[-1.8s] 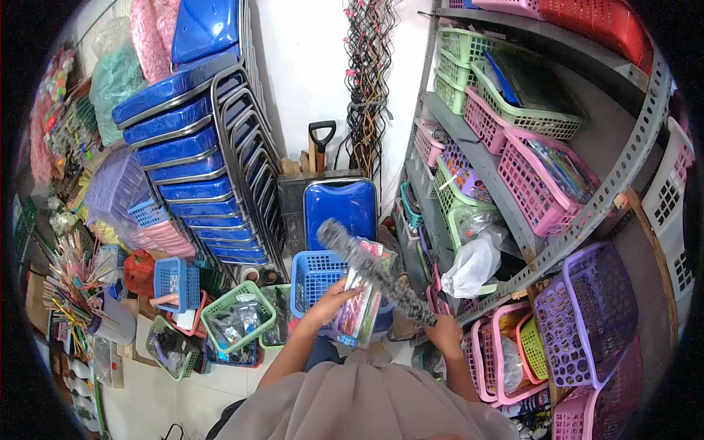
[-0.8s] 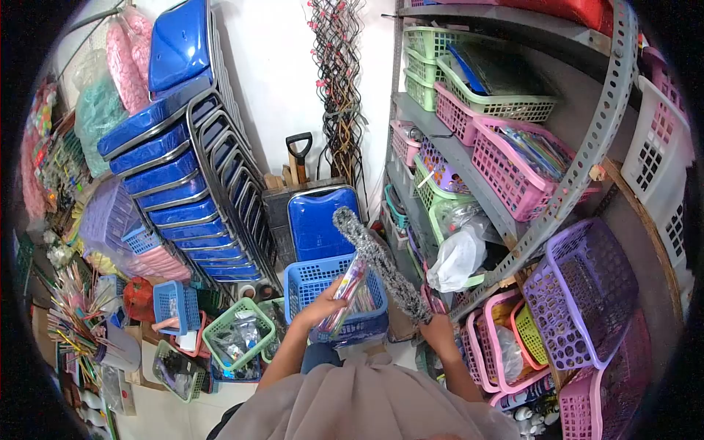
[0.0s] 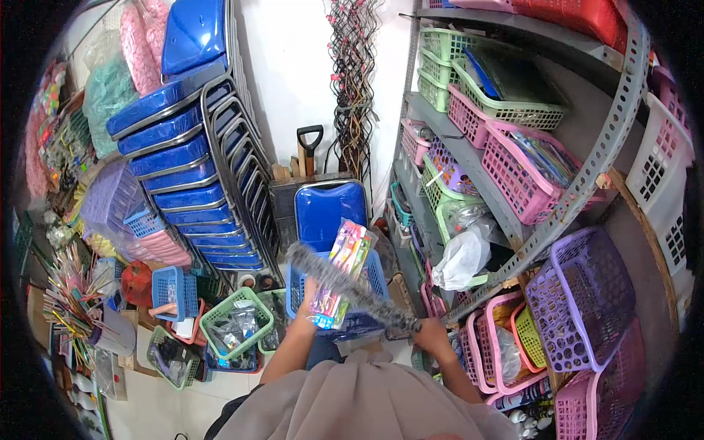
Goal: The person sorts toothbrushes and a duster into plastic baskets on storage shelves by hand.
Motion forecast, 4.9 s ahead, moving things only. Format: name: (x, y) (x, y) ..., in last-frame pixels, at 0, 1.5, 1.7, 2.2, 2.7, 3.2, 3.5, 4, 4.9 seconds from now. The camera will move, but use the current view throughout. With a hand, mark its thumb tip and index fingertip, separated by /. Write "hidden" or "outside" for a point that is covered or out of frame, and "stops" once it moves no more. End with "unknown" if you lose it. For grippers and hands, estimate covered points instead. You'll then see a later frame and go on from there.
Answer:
grey fluffy duster: (352, 288) (340, 272) (353, 267) (333, 285) (344, 279) (359, 272) stops
bunch of packaged toothbrushes: (342, 274) (304, 268) (288, 279) (285, 292) (340, 278) (396, 228) (509, 118) (536, 157) (540, 156)
left hand: (319, 260)/(344, 259) (285, 257)/(303, 248) (271, 269)/(288, 261) (269, 283)/(284, 274) (334, 277)/(343, 279) (368, 243)/(378, 237) (382, 220)/(395, 214) (432, 202)/(446, 196) (507, 140)/(507, 135)
right hand: (406, 334)/(414, 329) (383, 320)/(394, 319) (374, 310)/(385, 308) (363, 303)/(365, 290) (352, 283)/(348, 282) (395, 241)/(404, 229) (507, 131)/(520, 119) (512, 150)/(525, 139) (515, 165)/(531, 153)

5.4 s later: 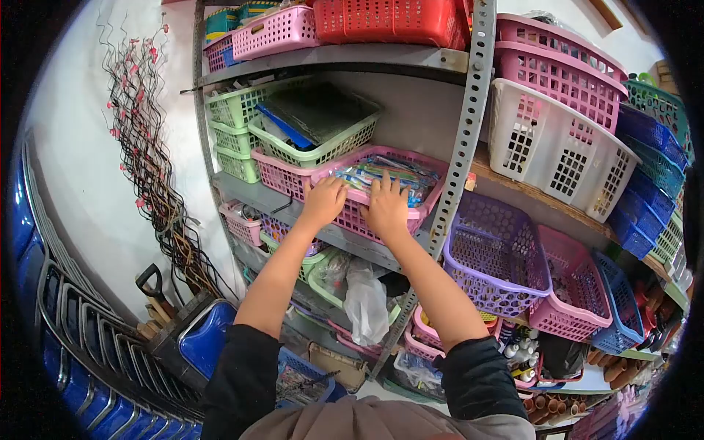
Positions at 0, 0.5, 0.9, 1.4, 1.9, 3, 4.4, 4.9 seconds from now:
grey fluffy duster: (306, 384) (306, 384) (306, 384) (306, 384) (274, 390) (302, 370) (266, 344) (265, 320)
bunch of packaged toothbrushes: (293, 384) (293, 384) (293, 384) (293, 384) (293, 384) (292, 390) (246, 379) (257, 373)
left hand: (345, 189)/(342, 186) (354, 191)/(347, 186) (351, 201)/(344, 183) (285, 300)/(280, 288) (293, 392)/(289, 386) (306, 402)/(295, 407) (260, 392)/(252, 386) (258, 386)/(257, 378)
right hand: (367, 200)/(379, 183) (373, 211)/(375, 195) (370, 217)/(375, 190) (320, 273)/(321, 265) (313, 386)/(312, 383) (343, 396)/(345, 396) (312, 379)/(320, 380) (321, 355)/(338, 352)

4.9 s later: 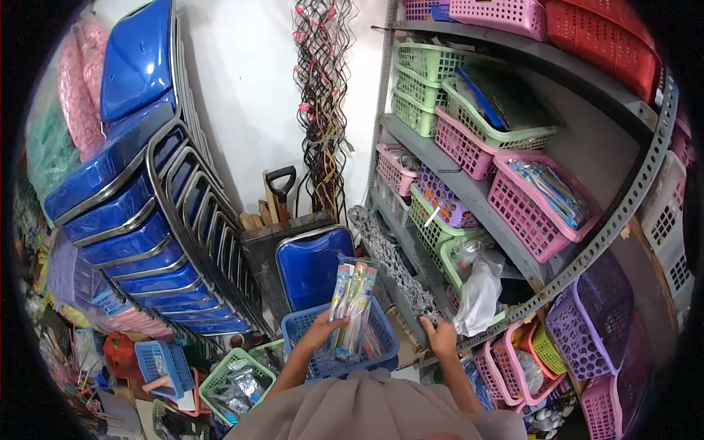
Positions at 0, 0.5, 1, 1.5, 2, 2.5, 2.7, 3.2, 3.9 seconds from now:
grey fluffy duster: (393, 264) (393, 296) (426, 283) (434, 279) (400, 302) (380, 308) (399, 293) (362, 316) (428, 268)
bunch of packaged toothbrushes: (351, 308) (376, 312) (392, 315) (412, 304) (396, 292) (395, 297) (389, 300) (378, 293) (380, 303)
left hand: (346, 320)/(348, 312) (367, 324)/(370, 316) (389, 320)/(393, 314) (402, 315)/(408, 305) (370, 276)/(393, 277) (360, 276)/(402, 278) (362, 277)/(394, 279) (365, 283)/(391, 279) (374, 295)/(384, 294)
right hand: (420, 321)/(434, 327) (433, 338)/(449, 342) (455, 343)/(467, 347) (459, 338)/(472, 344) (447, 344)/(464, 344) (433, 351)/(452, 354) (431, 349)/(448, 352) (411, 363)/(432, 362) (444, 341)/(450, 346)

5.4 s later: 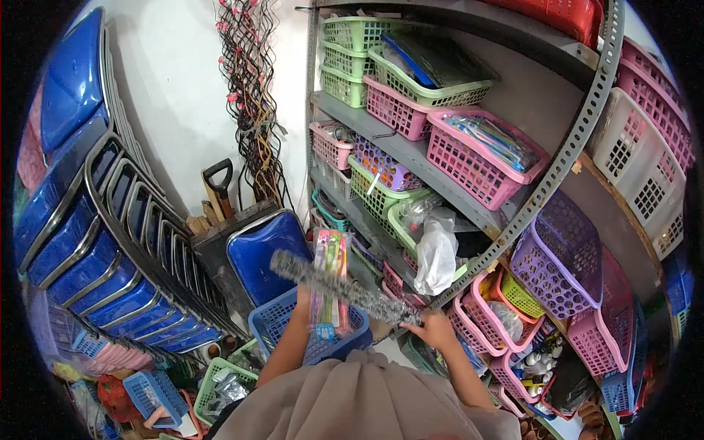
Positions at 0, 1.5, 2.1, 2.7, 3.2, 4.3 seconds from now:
grey fluffy duster: (345, 290) (327, 315) (319, 304) (329, 317) (325, 312) hidden
bunch of packaged toothbrushes: (329, 284) (327, 282) (320, 283) (280, 302) (283, 296) (495, 111)
left hand: (308, 268)/(328, 265) (319, 263)/(339, 260) (306, 263)/(324, 259) (261, 284)/(281, 276) (270, 281)/(285, 270) (455, 175)/(458, 146)
right hand: (406, 323)/(429, 324) (398, 335)/(412, 331) (387, 330)/(403, 327) (363, 329)/(371, 322) (345, 314)/(347, 309) (507, 126)/(512, 116)

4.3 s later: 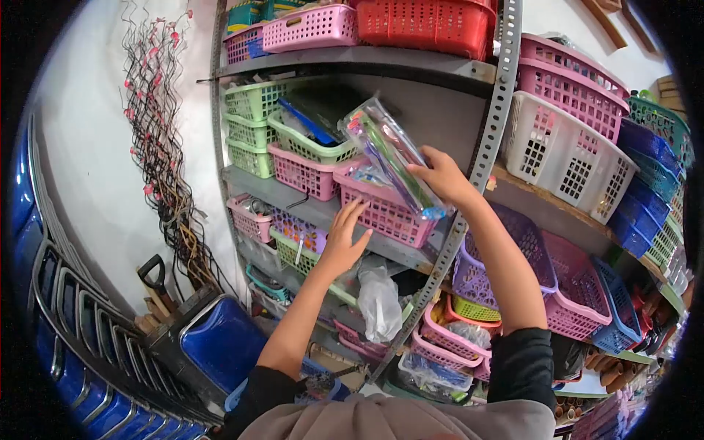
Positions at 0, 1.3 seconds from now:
left hand: (370, 233)/(367, 204) (381, 209)/(381, 186)

